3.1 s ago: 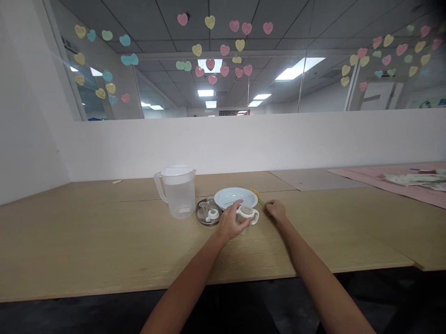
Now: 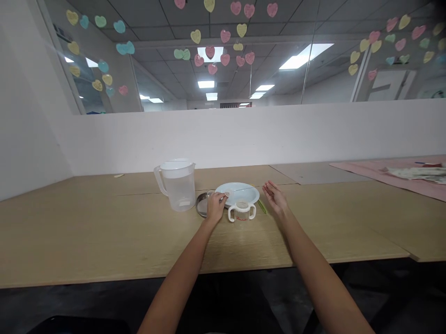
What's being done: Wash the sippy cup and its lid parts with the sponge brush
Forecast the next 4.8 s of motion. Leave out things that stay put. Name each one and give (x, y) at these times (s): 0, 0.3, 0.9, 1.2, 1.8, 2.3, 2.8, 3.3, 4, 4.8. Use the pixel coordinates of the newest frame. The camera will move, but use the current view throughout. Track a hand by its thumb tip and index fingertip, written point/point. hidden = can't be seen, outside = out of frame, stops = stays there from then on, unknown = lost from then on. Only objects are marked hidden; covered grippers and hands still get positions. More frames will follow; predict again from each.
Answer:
thin wire straw brush: (249, 189) (248, 189) (247, 190) (246, 190) (250, 188) (254, 187) (253, 186) (257, 185) (261, 192) (257, 192)
clear silicone spout with straw: (224, 195) (224, 193) (227, 194) (228, 194) (234, 189) (240, 186) (246, 187) (244, 184) (232, 175) (226, 179)
left hand: (227, 196)/(229, 197) (224, 196)/(228, 195) (228, 197)/(231, 195) (230, 196)/(233, 194) (235, 190)/(238, 188) (242, 185)/(245, 185) (248, 186)/(251, 186) (242, 184)/(247, 184) (231, 176)/(234, 175) (232, 180)/(233, 180)

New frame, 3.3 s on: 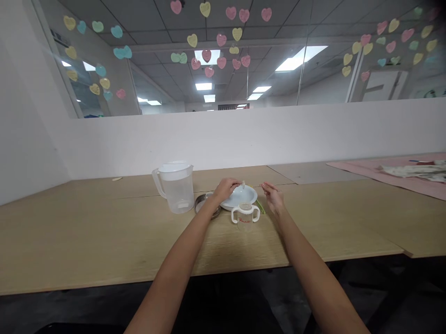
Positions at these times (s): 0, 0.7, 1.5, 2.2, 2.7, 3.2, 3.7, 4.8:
clear silicone spout with straw: (242, 186) (230, 177) (224, 180) (234, 179) (239, 185) (246, 205) (246, 205) hidden
white screw-on lid ring: (210, 209) (210, 209) (210, 209) (210, 209) (210, 209) (211, 205) (212, 203) (242, 191)
left hand: (240, 185)/(244, 185) (229, 178)/(232, 176) (230, 182)/(230, 181) (238, 180)/(236, 179) (242, 189)/(242, 187) (220, 197)/(221, 197) (210, 200)/(208, 202) (235, 191)/(236, 190)
right hand: (262, 186)/(266, 184) (268, 190)/(271, 188) (263, 191)/(264, 190) (258, 193)/(259, 192) (259, 192)/(259, 192) (259, 190)/(259, 192) (262, 189)/(258, 193) (237, 198)/(238, 185)

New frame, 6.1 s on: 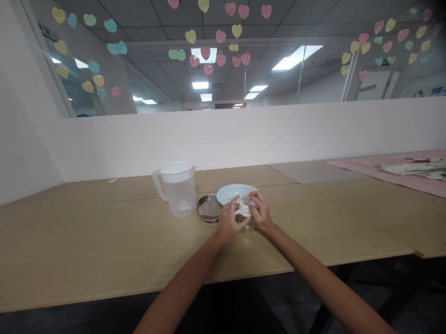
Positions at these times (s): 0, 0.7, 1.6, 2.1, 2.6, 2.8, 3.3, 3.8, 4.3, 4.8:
left hand: (249, 218)/(239, 197) (250, 217)/(240, 205) (250, 218)/(246, 210) (248, 216)/(242, 202) (250, 217)/(245, 203) (250, 217)/(243, 200) (249, 217)/(243, 203) (248, 218)/(241, 197) (246, 219)/(243, 200) (213, 208)/(212, 196)
right hand: (250, 205)/(245, 201) (254, 202)/(247, 200) (250, 194)/(247, 197) (248, 207)/(251, 213) (256, 206)/(254, 201) (255, 206)/(252, 204) (251, 206)/(249, 193) (246, 206)/(240, 202) (243, 206)/(245, 204) (242, 207)/(244, 203)

